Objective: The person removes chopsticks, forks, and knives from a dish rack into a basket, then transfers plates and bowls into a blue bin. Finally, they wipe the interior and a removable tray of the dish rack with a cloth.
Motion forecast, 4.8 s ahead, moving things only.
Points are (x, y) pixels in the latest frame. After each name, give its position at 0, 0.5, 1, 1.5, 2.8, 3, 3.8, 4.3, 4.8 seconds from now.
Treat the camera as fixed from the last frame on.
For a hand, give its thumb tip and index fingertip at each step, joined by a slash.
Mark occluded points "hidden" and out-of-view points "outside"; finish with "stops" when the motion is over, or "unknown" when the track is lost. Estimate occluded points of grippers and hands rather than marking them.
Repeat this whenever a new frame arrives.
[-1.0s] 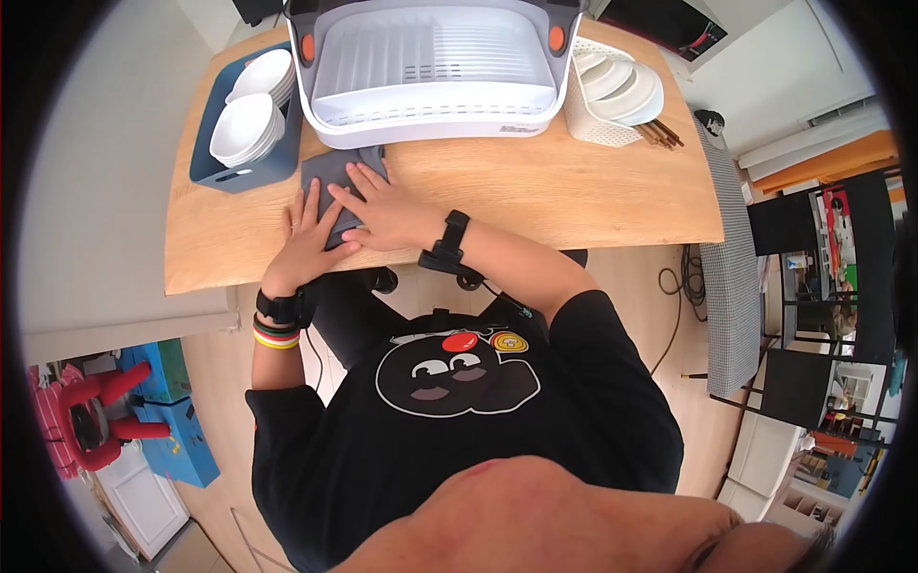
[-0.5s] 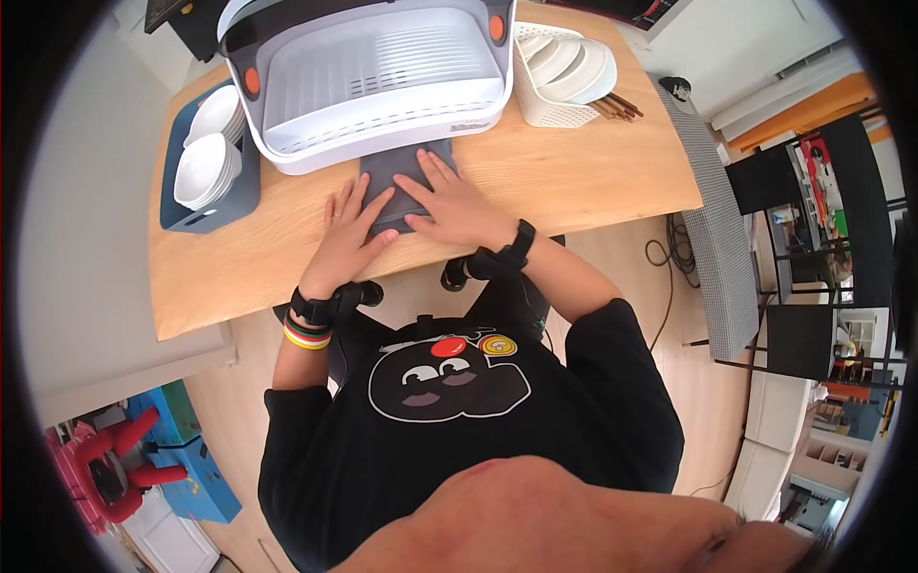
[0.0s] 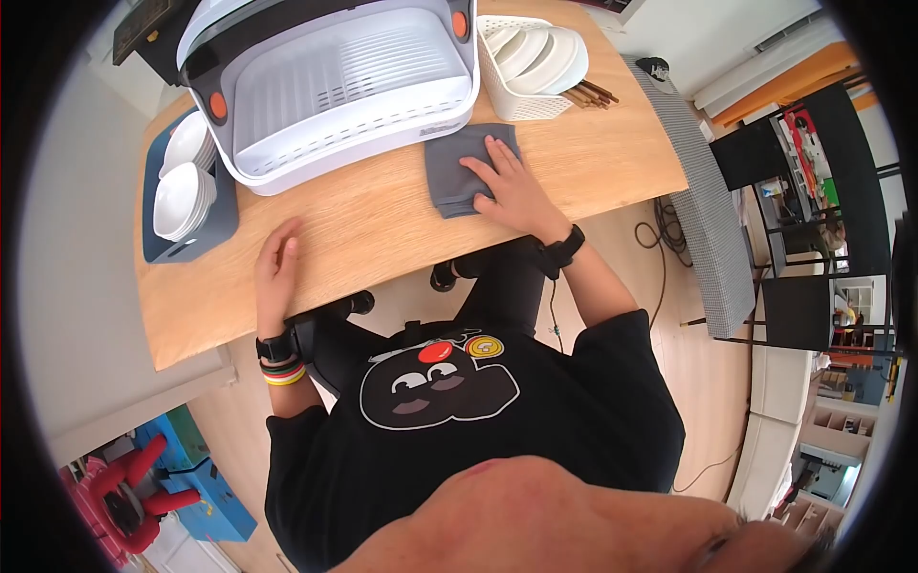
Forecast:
folded gray cloth: (469, 168) (549, 151) (605, 149) (585, 187) (318, 265) (277, 283) (206, 286) (250, 247) (336, 214)
left hand: (298, 242)/(300, 223) (286, 241)/(289, 227) (285, 241)/(289, 228) (286, 241)/(291, 228) (263, 258)/(269, 243) (248, 280)/(251, 265) (199, 312)/(197, 297) (248, 278)/(244, 260) (305, 252)/(298, 228)
right hand: (479, 197)/(469, 160) (553, 176)/(548, 145) (609, 172)/(606, 146) (596, 218)/(589, 189) (358, 298)/(303, 290) (311, 315)/(264, 312) (218, 333)/(203, 303) (259, 299)/(247, 259) (345, 246)/(317, 214)

